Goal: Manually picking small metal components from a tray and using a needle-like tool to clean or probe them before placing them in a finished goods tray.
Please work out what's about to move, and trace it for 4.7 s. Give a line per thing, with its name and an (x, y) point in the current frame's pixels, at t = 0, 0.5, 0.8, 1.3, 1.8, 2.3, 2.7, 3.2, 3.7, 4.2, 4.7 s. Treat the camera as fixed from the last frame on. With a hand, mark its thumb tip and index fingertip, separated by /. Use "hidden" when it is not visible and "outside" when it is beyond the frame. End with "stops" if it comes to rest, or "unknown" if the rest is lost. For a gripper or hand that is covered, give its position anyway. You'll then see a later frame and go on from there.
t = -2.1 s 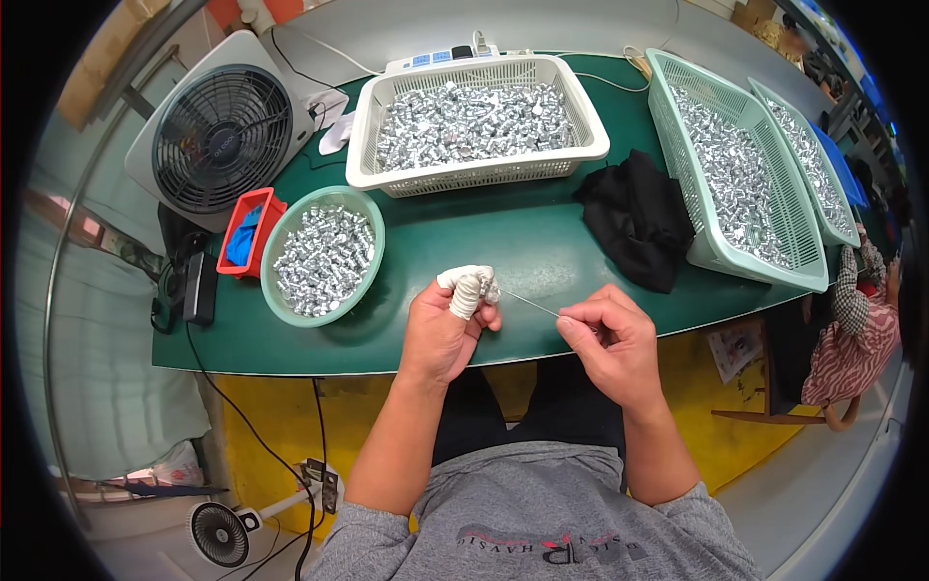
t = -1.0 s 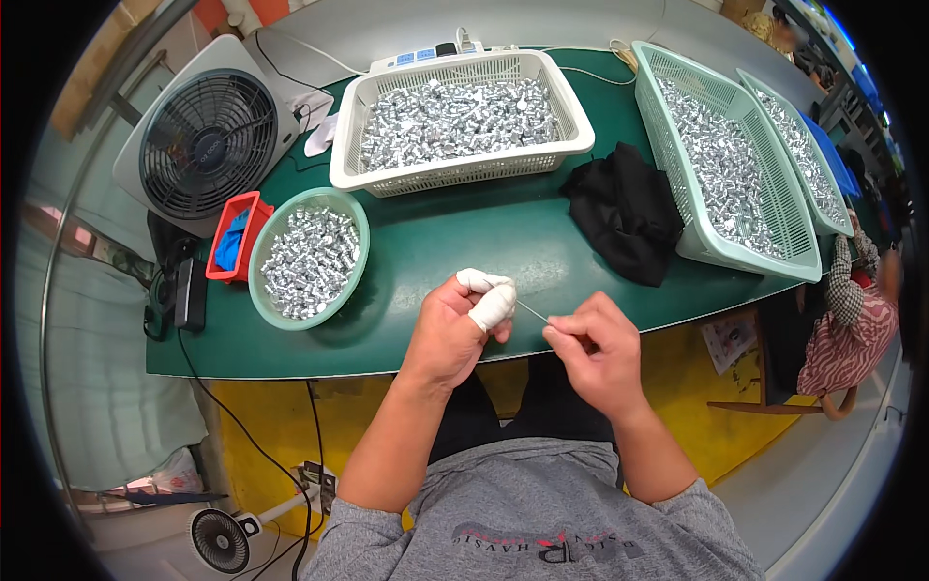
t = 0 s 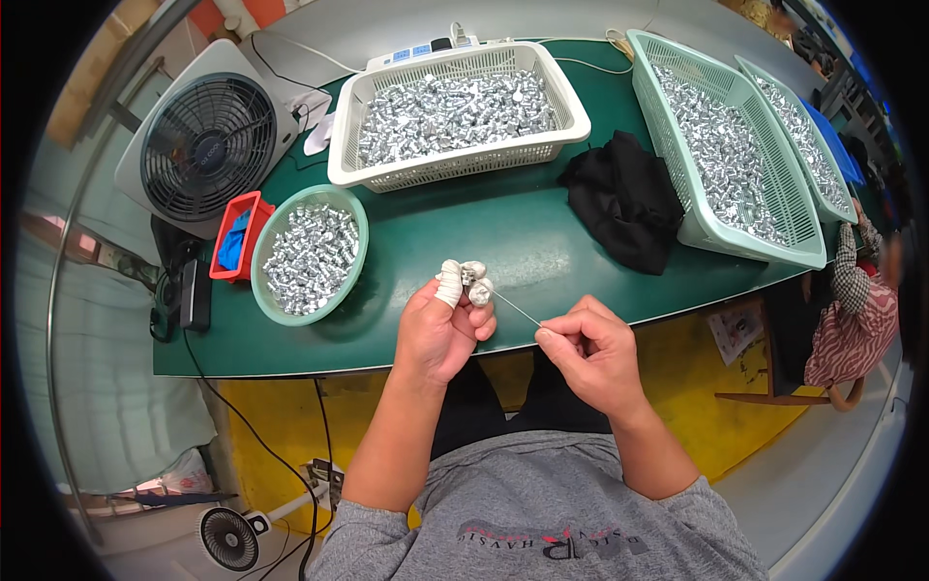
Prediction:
thin metal needle tool: (528, 317) (528, 317) (528, 315) (526, 315) (543, 316) (545, 319) (552, 333) (531, 321) (525, 321) (539, 320) (543, 317)
small silver metal component: (467, 276) (470, 279) (470, 280) (472, 280) hidden hidden hidden (462, 279) (467, 287) (487, 295) (493, 297)
left hand: (446, 268)/(477, 273) (448, 268)/(483, 278) (445, 267)/(485, 280) (449, 271)/(486, 281) (507, 291)/(516, 300) (514, 308)/(518, 307) (494, 317)/(502, 305) (445, 286)/(464, 263) (451, 291)/(466, 269) (482, 304)/(489, 284) (487, 307)/(488, 287)
right hand: (545, 337)/(547, 337) (543, 336)/(545, 336) (544, 336)/(544, 336) (541, 335)/(541, 335) (561, 330)/(565, 328) (557, 337)/(561, 334) (567, 353)/(568, 348) (553, 342)/(555, 334) (546, 339)/(549, 334) (559, 336)/(564, 337) (563, 333)/(566, 335)

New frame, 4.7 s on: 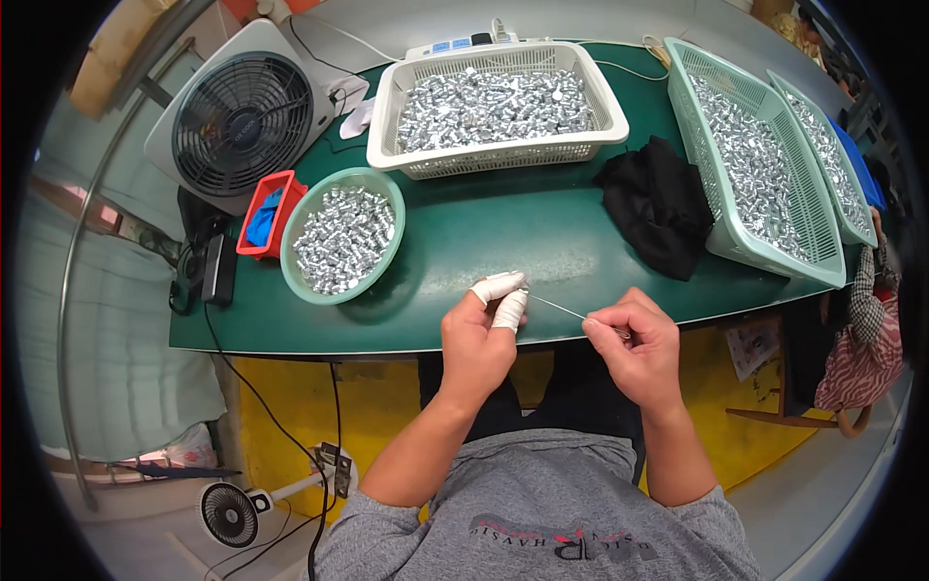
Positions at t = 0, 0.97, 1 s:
thin metal needle tool: (570, 312) (607, 261) (607, 261)
left hand: (516, 298)/(518, 279) (475, 279)/(469, 264) (478, 282)/(474, 268)
right hand: (589, 329)/(592, 331) (623, 275)/(625, 276) (623, 274)/(625, 275)

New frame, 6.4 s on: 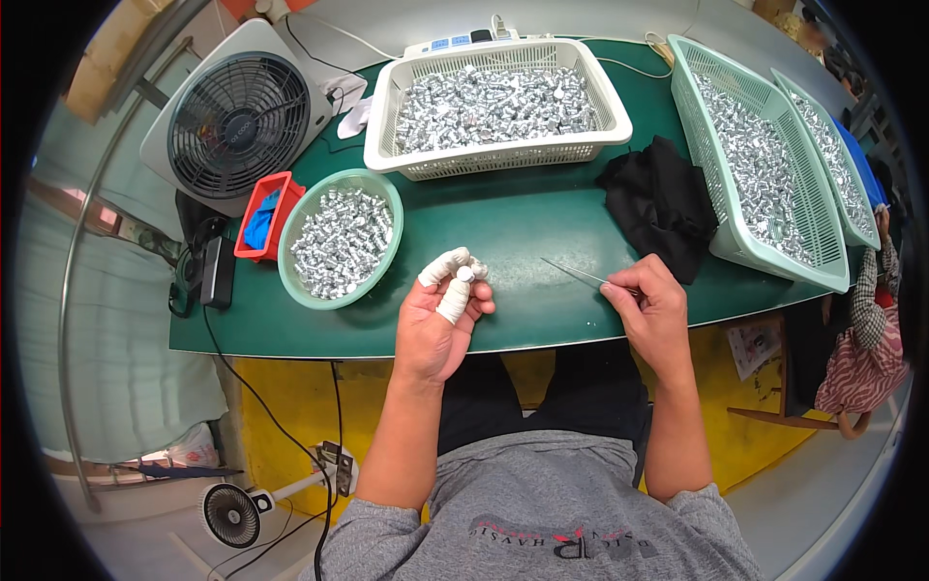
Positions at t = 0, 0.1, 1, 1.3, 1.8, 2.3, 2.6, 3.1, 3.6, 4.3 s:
thin metal needle tool: (586, 276) (586, 276) (588, 274) (591, 267) (587, 269) (586, 274) (592, 285) (555, 301) (556, 301) (556, 314)
small silver metal component: hidden hidden hidden hidden hidden (444, 239) (477, 258) (480, 261) (488, 266) hidden
left hand: (462, 287)/(464, 258) (462, 287)/(466, 258) (472, 152)/(466, 133) (357, 166)/(346, 144) (348, 237)/(350, 219) (433, 251)/(439, 227) (463, 270)/(476, 253) (463, 270)/(482, 255) (474, 276)/(490, 260) (496, 292)/(506, 285)
right hand: (610, 288)/(617, 286) (611, 289)/(616, 286) (607, 293)/(614, 283) (616, 285)/(614, 275) (621, 284)/(617, 276) (617, 286)/(614, 278) (613, 305)/(611, 293) (579, 325)/(575, 312) (583, 325)/(578, 314) (578, 332)/(573, 325)

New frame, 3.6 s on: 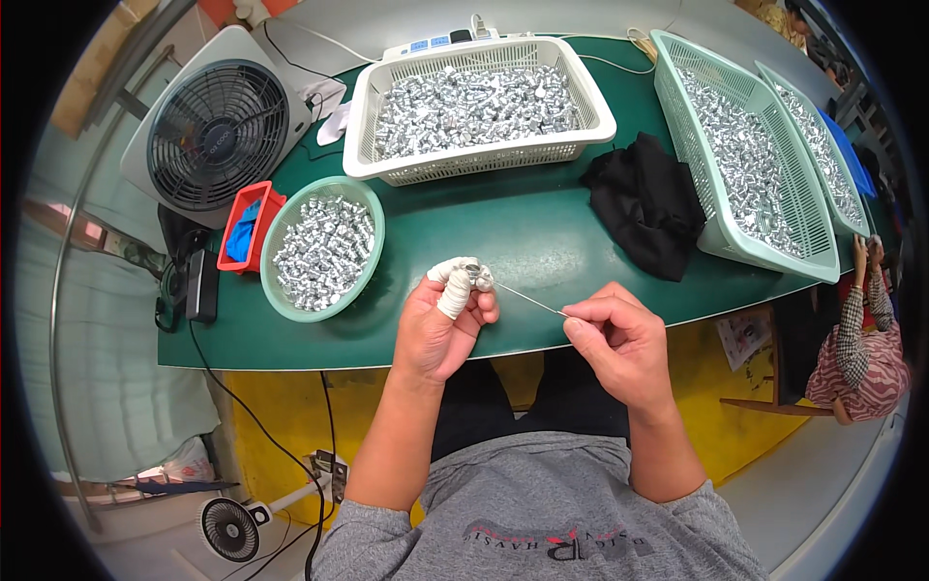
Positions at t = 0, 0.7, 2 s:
left hand: (458, 283)/(475, 266) (482, 298)/(492, 291) (441, 266)/(479, 269)

